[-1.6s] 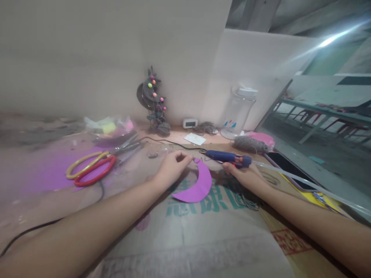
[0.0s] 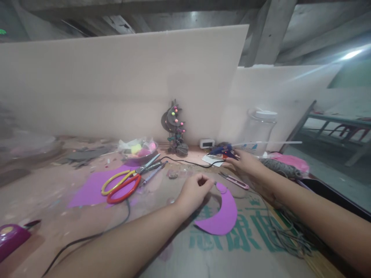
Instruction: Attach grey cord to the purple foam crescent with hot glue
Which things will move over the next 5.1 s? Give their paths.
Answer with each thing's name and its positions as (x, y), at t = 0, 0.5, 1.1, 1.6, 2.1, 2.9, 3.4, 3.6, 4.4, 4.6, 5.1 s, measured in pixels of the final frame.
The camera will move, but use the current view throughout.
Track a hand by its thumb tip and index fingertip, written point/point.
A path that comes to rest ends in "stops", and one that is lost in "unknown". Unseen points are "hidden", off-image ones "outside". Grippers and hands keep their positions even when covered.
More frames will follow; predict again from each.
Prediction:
purple foam crescent: (225, 219) (226, 219) (224, 224) (227, 222) (231, 230) (228, 217) (238, 227) (238, 231) (236, 227) (236, 225) (235, 219)
short grey cord loop: (216, 183) (215, 184) (215, 189) (221, 186) (223, 190) (217, 183) (218, 185) (218, 190) (216, 187) (217, 186) (218, 182)
left hand: (213, 181)/(211, 185) (214, 180)/(212, 185) (215, 182)/(213, 187) (218, 184)/(214, 189) (220, 188)/(216, 194) (216, 180)/(213, 186) (218, 181)/(217, 187) (221, 185)/(217, 192) (212, 176)/(207, 179) (212, 176)/(206, 182) (211, 180)/(208, 178)
right hand: (226, 158)/(229, 152) (226, 194)/(219, 175) (222, 194)/(221, 197) (228, 182)/(228, 184) (227, 182)/(226, 184) (234, 180)/(233, 184) (228, 189)/(235, 200) (227, 192)/(233, 202) (227, 190)/(231, 200) (227, 189)/(231, 199) (229, 186)/(234, 196)

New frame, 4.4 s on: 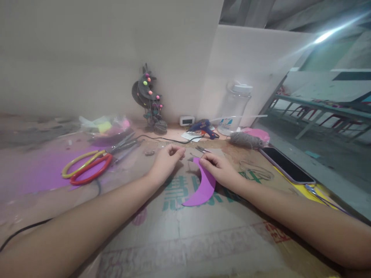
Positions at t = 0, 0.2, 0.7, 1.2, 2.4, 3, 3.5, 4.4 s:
purple foam crescent: (206, 188) (206, 187) (205, 183) (207, 176) (207, 187) stops
short grey cord loop: (191, 158) (192, 157) (193, 154) (197, 148) (194, 158) stops
left hand: (187, 149)/(183, 152) (187, 149)/(182, 155) (187, 153)/(185, 152) (180, 152)/(180, 142) (194, 157)/(192, 161) (189, 151)/(186, 151) (185, 150)/(182, 152) (189, 152)/(190, 156)
right hand: (200, 160)/(203, 168) (200, 159)/(204, 167) (202, 156)/(206, 165) (205, 152)/(208, 160) (200, 160)/(203, 167) stops

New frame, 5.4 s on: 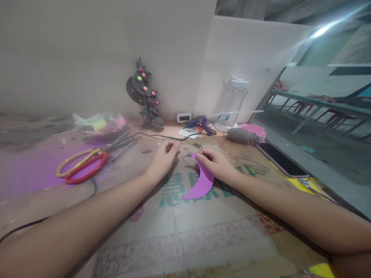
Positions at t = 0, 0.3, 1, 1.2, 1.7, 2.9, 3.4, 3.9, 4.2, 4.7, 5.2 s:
purple foam crescent: (204, 182) (204, 181) (204, 175) (204, 176) (204, 177) (202, 179) (197, 153) (202, 143) (201, 139) (195, 126) (204, 131)
short grey cord loop: (187, 152) (188, 151) (192, 148) (191, 148) (191, 148) (189, 152) (191, 153) (193, 155) (190, 153) (181, 147) (189, 154)
left hand: (180, 144)/(180, 150) (180, 145)/(176, 151) (182, 148)/(179, 150) (181, 148)/(178, 149) (181, 150)/(180, 147) (189, 151)/(187, 154) (185, 145)/(184, 156) (191, 153)/(190, 161) (188, 151)/(187, 155) (181, 145)/(181, 149) (186, 150)/(185, 155)
right hand: (196, 155)/(201, 163) (197, 154)/(201, 162) (200, 150)/(203, 158) (199, 150)/(203, 158) (199, 150)/(203, 159) (196, 155)/(199, 160) (206, 149)/(206, 150) (204, 155)/(200, 156) (200, 157)/(201, 154) (205, 143)/(202, 142) (210, 132)/(212, 123)

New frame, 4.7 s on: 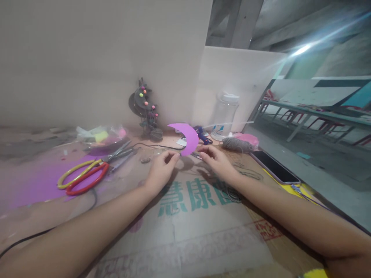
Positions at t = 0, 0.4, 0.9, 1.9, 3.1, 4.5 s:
purple foam crescent: (191, 137) (199, 141) (193, 142) (194, 143) (195, 142) (197, 142)
blue hot glue gun: (201, 134) (201, 134) (194, 131) (203, 165) (206, 165) (214, 159)
short grey cord loop: (179, 157) (186, 164) (183, 161) (183, 163) stops
right hand: (201, 153)/(199, 152) (207, 142)/(207, 133) (196, 138)/(198, 138) (206, 173)/(210, 172) (206, 173)/(209, 172) (211, 164)/(213, 168)

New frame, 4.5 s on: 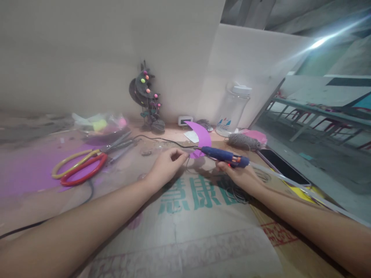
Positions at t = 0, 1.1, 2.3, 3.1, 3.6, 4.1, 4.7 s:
purple foam crescent: (203, 137) (204, 138) (210, 152) (218, 164) (232, 169) (217, 149) (217, 152)
blue hot glue gun: (224, 156) (206, 126) (201, 127) stops
short grey cord loop: (188, 160) (189, 158) (192, 165) (196, 173) (199, 178) (194, 162) (195, 166)
left hand: (188, 155)/(185, 160) (187, 153)/(186, 158) (193, 160)/(189, 166) (198, 168)/(194, 174) (199, 175)/(198, 178) (195, 161)/(192, 166) (196, 163)/(193, 168)
right hand: (218, 161)/(219, 166) (206, 132)/(206, 130) (203, 141)/(202, 143) (207, 143)/(208, 145) (209, 142)/(213, 144) (200, 161)/(194, 155) (197, 158)/(197, 159)

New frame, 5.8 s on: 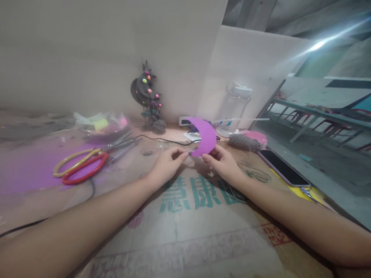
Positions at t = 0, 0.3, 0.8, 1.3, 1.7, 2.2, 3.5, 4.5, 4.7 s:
purple foam crescent: (208, 135) (206, 151) (193, 186) (195, 184) (193, 186) (194, 185) (192, 186) stops
pink utility knife: (198, 150) (198, 150) (198, 150) (198, 150) (198, 150) (202, 151) (197, 159) stops
right hand: (202, 155)/(201, 152) (203, 162)/(202, 162) (206, 169)/(204, 172) (207, 168)/(204, 170) (213, 152)/(209, 150) (206, 152)/(205, 154) (202, 162)/(199, 157) stops

